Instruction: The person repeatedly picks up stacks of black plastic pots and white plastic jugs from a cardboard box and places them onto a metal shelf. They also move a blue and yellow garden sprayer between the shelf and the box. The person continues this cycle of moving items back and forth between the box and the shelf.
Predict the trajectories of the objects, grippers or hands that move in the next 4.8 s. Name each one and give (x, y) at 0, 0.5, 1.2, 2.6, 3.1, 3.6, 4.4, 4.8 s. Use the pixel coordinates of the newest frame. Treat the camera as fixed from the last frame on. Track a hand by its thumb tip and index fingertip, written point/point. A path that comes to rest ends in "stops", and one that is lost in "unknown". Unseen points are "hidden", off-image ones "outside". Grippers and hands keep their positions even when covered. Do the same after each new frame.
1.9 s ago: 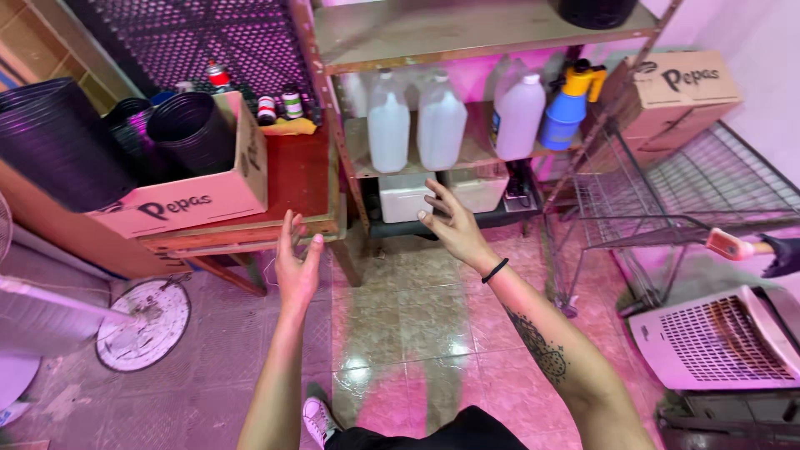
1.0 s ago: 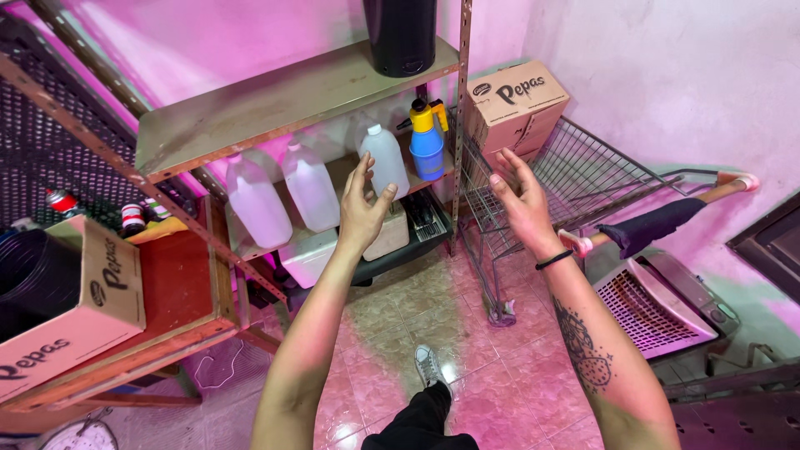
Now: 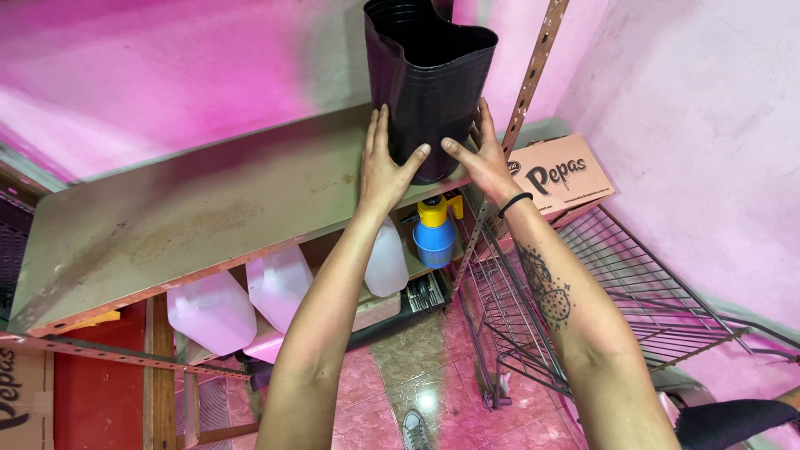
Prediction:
stack of black plastic pots: (429, 90) (416, 134) (290, 414) outside outside outside stops
left hand: (427, 146)/(384, 101) (401, 195)/(361, 150) outside outside outside outside outside outside
right hand: (437, 137)/(478, 93) (456, 183)/(475, 136) outside/(357, 414) outside outside outside outside outside/(322, 434)

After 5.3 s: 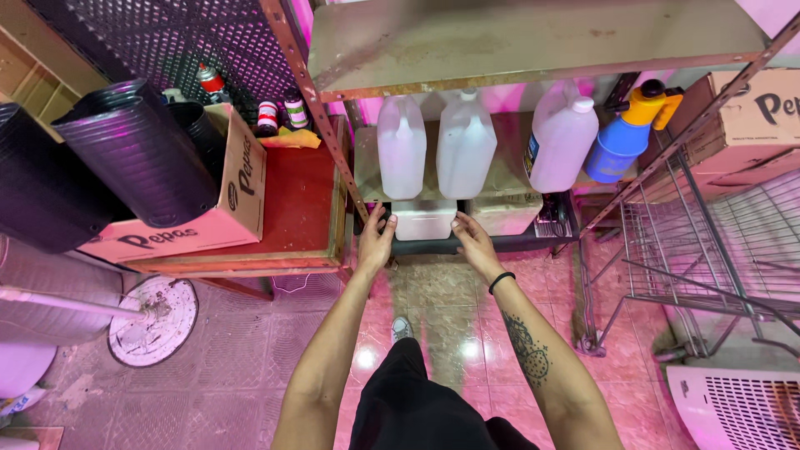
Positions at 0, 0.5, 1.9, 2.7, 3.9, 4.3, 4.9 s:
white plastic jug: (401, 146) (408, 152) (327, 231) (284, 162) (269, 131) stops
left hand: (395, 215)/(381, 201) (393, 151)/(380, 144) (315, 261)/(295, 243) (269, 182)/(263, 181) (251, 148)/(256, 164) (272, 220)/(261, 207) (375, 282)/(366, 257)
right hand: (451, 222)/(456, 210) (431, 145)/(442, 145) (351, 249)/(363, 223) (290, 171)/(310, 163) (285, 158)/(305, 153) (326, 206)/(333, 190) (445, 273)/(441, 254)

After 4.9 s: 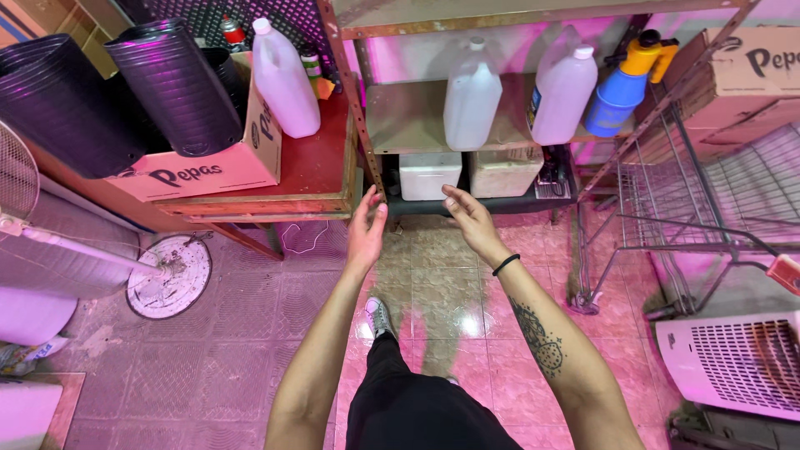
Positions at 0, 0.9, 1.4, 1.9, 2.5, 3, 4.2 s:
white plastic jug: (471, 98) (471, 98) (471, 98) (469, 88) (452, 126) (377, 160) (336, 86)
left hand: (383, 206)/(375, 185) (459, 149)/(447, 134) (458, 102)/(437, 91) (458, 92)/(442, 86) (434, 148)/(420, 130) (362, 187)/(347, 168) (328, 114)/(318, 104)
right hand: (447, 198)/(443, 184) (523, 149)/(523, 143) (497, 104)/(504, 102) (490, 88)/(494, 92) (474, 144)/(481, 134) (402, 180)/(411, 165) (353, 108)/(367, 111)

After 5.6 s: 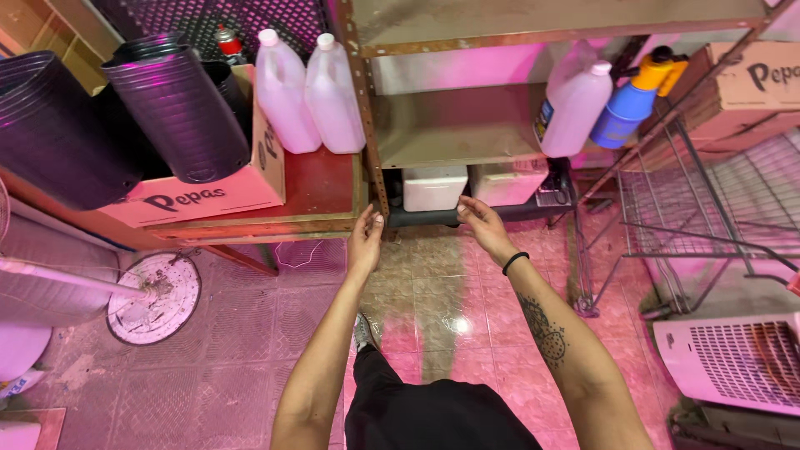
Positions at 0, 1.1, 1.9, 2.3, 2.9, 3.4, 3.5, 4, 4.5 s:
white plastic jug with a label: (574, 105) (574, 105) (566, 107) (564, 108) (572, 140) (494, 193) (469, 200) (361, 203) (306, 176)
left hand: (380, 217)/(372, 205) (546, 217)/(532, 204) (556, 114)/(528, 117) (554, 105)/(530, 108) (556, 152)/(533, 145) (475, 214)/(454, 198) (452, 222)/(432, 208) (345, 227)/(328, 217) (286, 193)/(279, 188)
right hand: (457, 206)/(460, 195) (626, 230)/(623, 221) (593, 107)/(591, 111) (591, 92)/(586, 102) (610, 138)/(605, 137) (531, 208)/(530, 192) (507, 215)/(506, 198) (388, 211)/(393, 193) (314, 181)/(331, 172)

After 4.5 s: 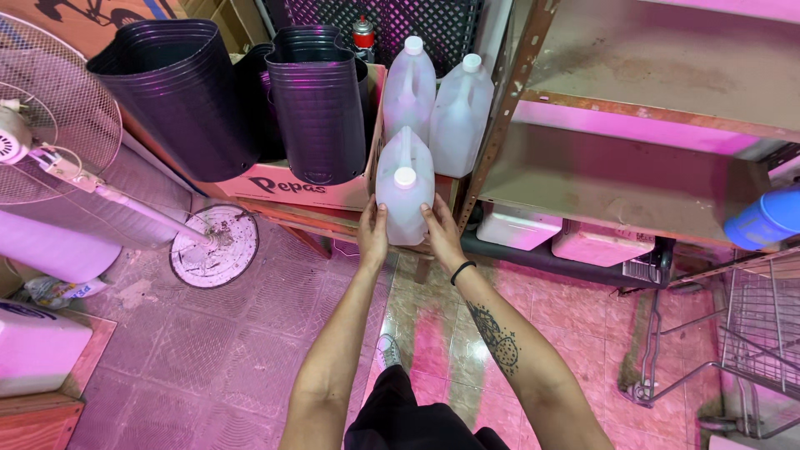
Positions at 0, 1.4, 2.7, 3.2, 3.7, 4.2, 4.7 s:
white plastic jug with a label: (405, 188) (386, 164) stops
blue and yellow garden sprayer: (768, 220) (768, 220) (768, 220) (768, 220) (774, 201) (738, 242) (630, 307)
left hand: (384, 201)/(375, 191) (458, 269)/(461, 262) (710, 284)/(693, 272) (730, 222)/(709, 208) (755, 205)/(737, 188) (702, 257)/(693, 228) (600, 338)/(583, 300)
right hand: (420, 202)/(434, 192) (565, 293)/(566, 275) (791, 326)/(777, 318) (768, 235)/(769, 235) (764, 217)/(783, 211) (732, 257)/(752, 244) (630, 326)/(647, 300)

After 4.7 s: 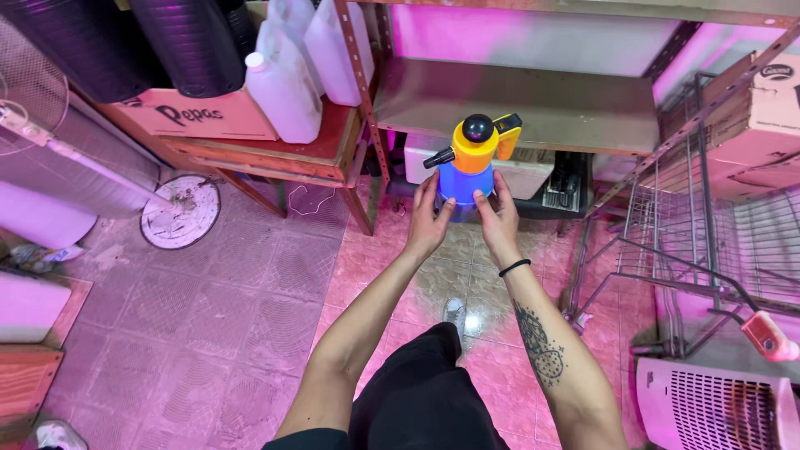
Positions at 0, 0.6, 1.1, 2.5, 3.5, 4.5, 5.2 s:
blue and yellow garden sprayer: (469, 165) (350, 136) (325, 104) (310, 117) stops
left hand: (452, 199)/(438, 169) (350, 168)/(330, 141) (328, 138)/(314, 115) (292, 195)/(277, 168) (322, 341)/(319, 303) (394, 448)/(387, 403) outside/(329, 428)
right hand: (478, 187)/(498, 168) (364, 159)/(382, 132) (335, 124)/(351, 105) (404, 186)/(412, 159) (517, 381)/(525, 343) outside outside

